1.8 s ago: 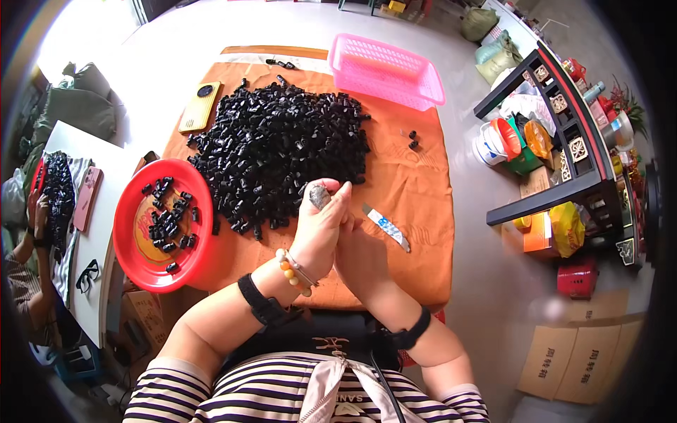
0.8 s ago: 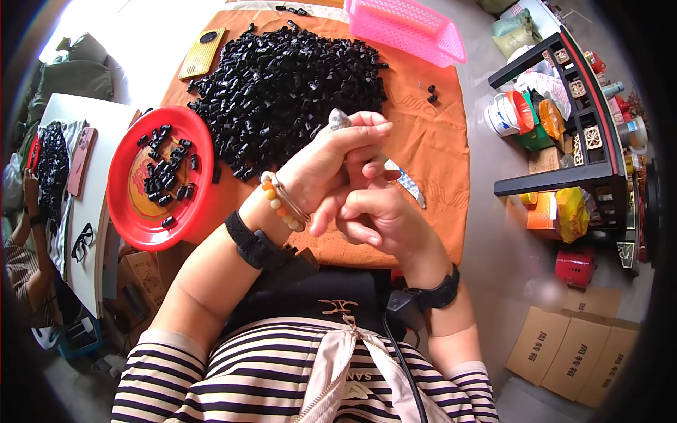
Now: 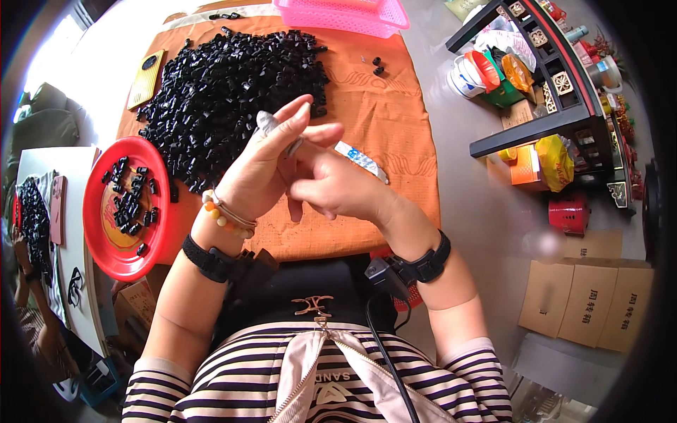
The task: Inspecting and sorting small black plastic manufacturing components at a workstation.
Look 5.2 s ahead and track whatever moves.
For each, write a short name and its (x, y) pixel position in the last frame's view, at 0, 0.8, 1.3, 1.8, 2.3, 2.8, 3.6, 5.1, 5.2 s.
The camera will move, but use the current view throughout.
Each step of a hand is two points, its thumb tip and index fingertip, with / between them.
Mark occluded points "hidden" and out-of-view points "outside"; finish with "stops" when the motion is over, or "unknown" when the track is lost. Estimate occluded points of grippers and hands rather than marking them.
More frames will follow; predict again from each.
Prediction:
utility blade with white and blue wrapped handle: (362, 161) (352, 154) (360, 157) (321, 175) (306, 187) (306, 162) (306, 123) (297, 133) (298, 132)
small black plastic component: hidden hidden hidden (240, 174) (236, 172) (260, 151) (270, 135) (268, 152) (271, 155)
left hand: (297, 112)/(314, 105) (150, 93)/(181, 77) (207, 98)/(208, 96) (242, 184)/(235, 170) (239, 176)/(233, 168) (265, 159)/(258, 147) (259, 133)/(264, 125) (272, 160)/(277, 146) (273, 163)/(281, 148)
right hand: (293, 186)/(270, 152) (363, 171)/(367, 150) (368, 170)/(363, 148) (315, 182)/(322, 143) (296, 202)/(288, 178) (288, 174)/(291, 170) (285, 135)/(283, 121) (283, 146)/(280, 118) (280, 144)/(278, 122)

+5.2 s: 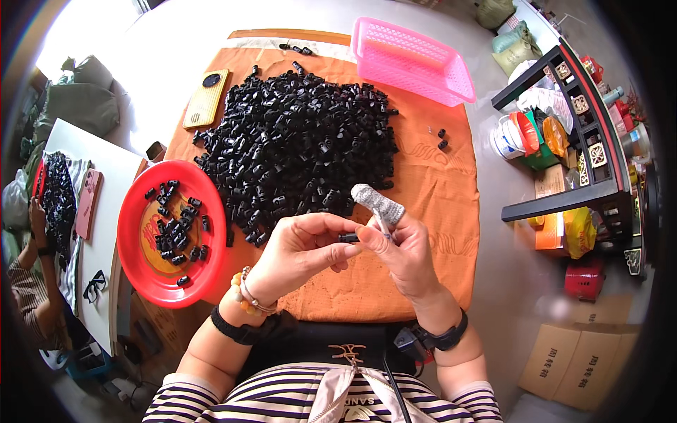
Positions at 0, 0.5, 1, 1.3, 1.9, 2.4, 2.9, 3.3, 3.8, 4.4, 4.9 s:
utility blade with white and blue wrapped handle: (382, 224) (383, 226) (387, 219) (390, 214) (375, 218) (346, 251) (380, 233) (375, 221) (366, 249) (396, 227) (378, 213)
small black plastic component: (349, 238) (348, 235) (358, 240) (364, 242) (333, 247) (326, 232) (333, 227) (340, 222) (337, 220) (342, 226) (356, 241)
left hand: (352, 248)/(359, 231) (344, 243)/(358, 228) (358, 251)/(353, 239) (354, 236)/(359, 237) (333, 213)/(343, 231) (321, 197)/(353, 195) (349, 228)/(363, 224) (332, 219)/(354, 210) (325, 218)/(340, 207) (331, 219)/(346, 217) (344, 224)/(358, 233)
right hand: (362, 232)/(358, 202) (365, 235)/(359, 201) (368, 228)/(364, 194) (370, 217)/(369, 212) (373, 224)/(377, 177) (331, 258)/(344, 197) (361, 231)/(372, 231) (371, 237)/(374, 196) (355, 258)/(355, 223) (365, 241)/(380, 191) (356, 221)/(366, 177)

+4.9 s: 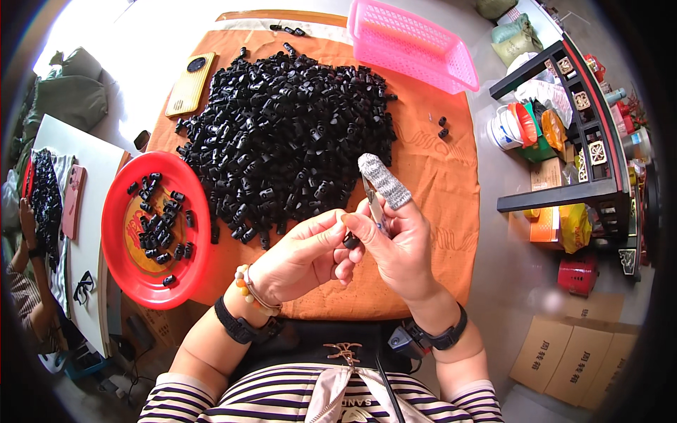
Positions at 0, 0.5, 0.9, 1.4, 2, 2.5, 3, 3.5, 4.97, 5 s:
utility blade with white and blue wrapped handle: (376, 209) (382, 209) (373, 248) (372, 250) (370, 253) (370, 252) (370, 255) (374, 251) (369, 254) (369, 254)
small black plastic component: (351, 240) (336, 223) (339, 223) (338, 224) (340, 225) (342, 225) stops
left hand: (339, 222)/(354, 231) (329, 213)/(340, 223) (330, 213)/(335, 220) (329, 212)/(344, 219) (328, 214)/(342, 221) (329, 217)/(341, 219) (328, 217)/(342, 224) stops
right hand: (352, 219)/(363, 169) (376, 217)/(367, 182) (362, 251)/(363, 218) (358, 254)/(359, 223) (356, 258)/(358, 226) (355, 260)/(358, 224) (357, 266)/(356, 227) (361, 263)/(359, 229) (356, 269)/(355, 230) (356, 268)/(355, 230)

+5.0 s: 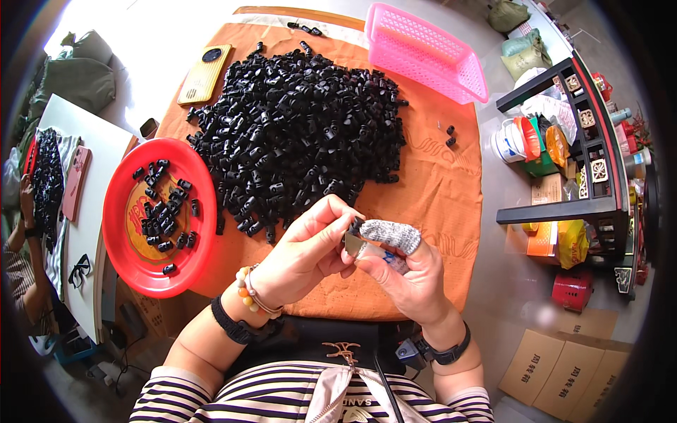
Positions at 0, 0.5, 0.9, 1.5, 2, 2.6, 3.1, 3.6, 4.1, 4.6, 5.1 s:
utility blade with white and blue wrapped handle: (377, 253) (404, 223) (373, 216) (359, 207) (373, 203) (385, 219) (367, 249) stops
small black plastic component: hidden hidden hidden hidden (348, 215) (350, 238) (339, 219) stops
left hand: (341, 216)/(355, 223) (343, 216)/(355, 218) (346, 217)/(355, 226) (166, 205)/(170, 178) (320, 217)/(327, 210) (341, 223)/(355, 229) (324, 209)/(345, 204) (331, 212)/(343, 208) stops
right hand: (363, 266)/(365, 228) (385, 239)/(394, 187) (355, 224)/(371, 171) (353, 206)/(370, 162) (358, 214)/(369, 174) (366, 233)/(372, 178) (359, 255)/(365, 215) (352, 254)/(358, 219) (352, 260)/(355, 223) (351, 259)/(356, 224) (356, 260)/(355, 230)

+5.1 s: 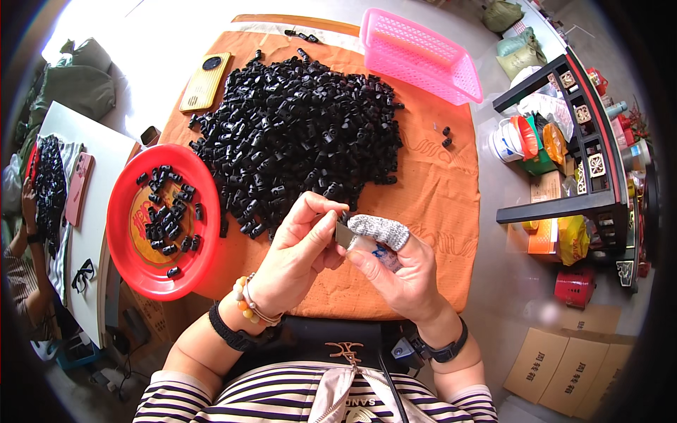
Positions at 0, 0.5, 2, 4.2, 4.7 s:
utility blade with white and blue wrapped handle: (367, 246) (364, 251) (381, 224) (333, 217) (383, 260)
small black plastic component: (344, 218) (343, 223) (351, 239) (308, 219) (340, 233)
left hand: (330, 215)/(342, 209) (330, 214)/(345, 213) (343, 222)/(355, 224) (298, 202)/(317, 210) (332, 222)/(351, 224)
right hand: (356, 257)/(354, 229) (354, 260)/(356, 227) (360, 229)/(371, 185) (318, 231)/(322, 170) (370, 272)/(376, 219)

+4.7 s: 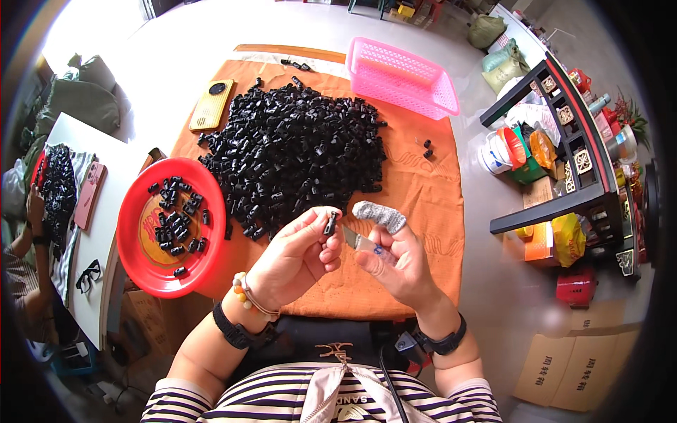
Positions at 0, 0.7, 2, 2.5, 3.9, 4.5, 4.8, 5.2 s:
utility blade with white and blue wrapped handle: (368, 246) (360, 240) (350, 236) (346, 238) (376, 195) (360, 208) (352, 212) (349, 225)
small black plastic component: (330, 224) (338, 218) (329, 214) (324, 215) (249, 211) hidden hidden hidden
left hand: (323, 215)/(338, 217) (328, 210)/(339, 208) (319, 205)/(326, 205) (314, 206)/(321, 207) (240, 205)/(247, 197) (253, 217)/(261, 207) (321, 232)/(327, 227) (317, 227)/(321, 223)
right hand: (357, 257)/(360, 212) (351, 249)/(350, 216) (341, 246)/(340, 217) (337, 246)/(334, 220) (361, 204)/(372, 174) (350, 215)/(364, 180) (348, 219)/(360, 180) (338, 235)/(351, 186)

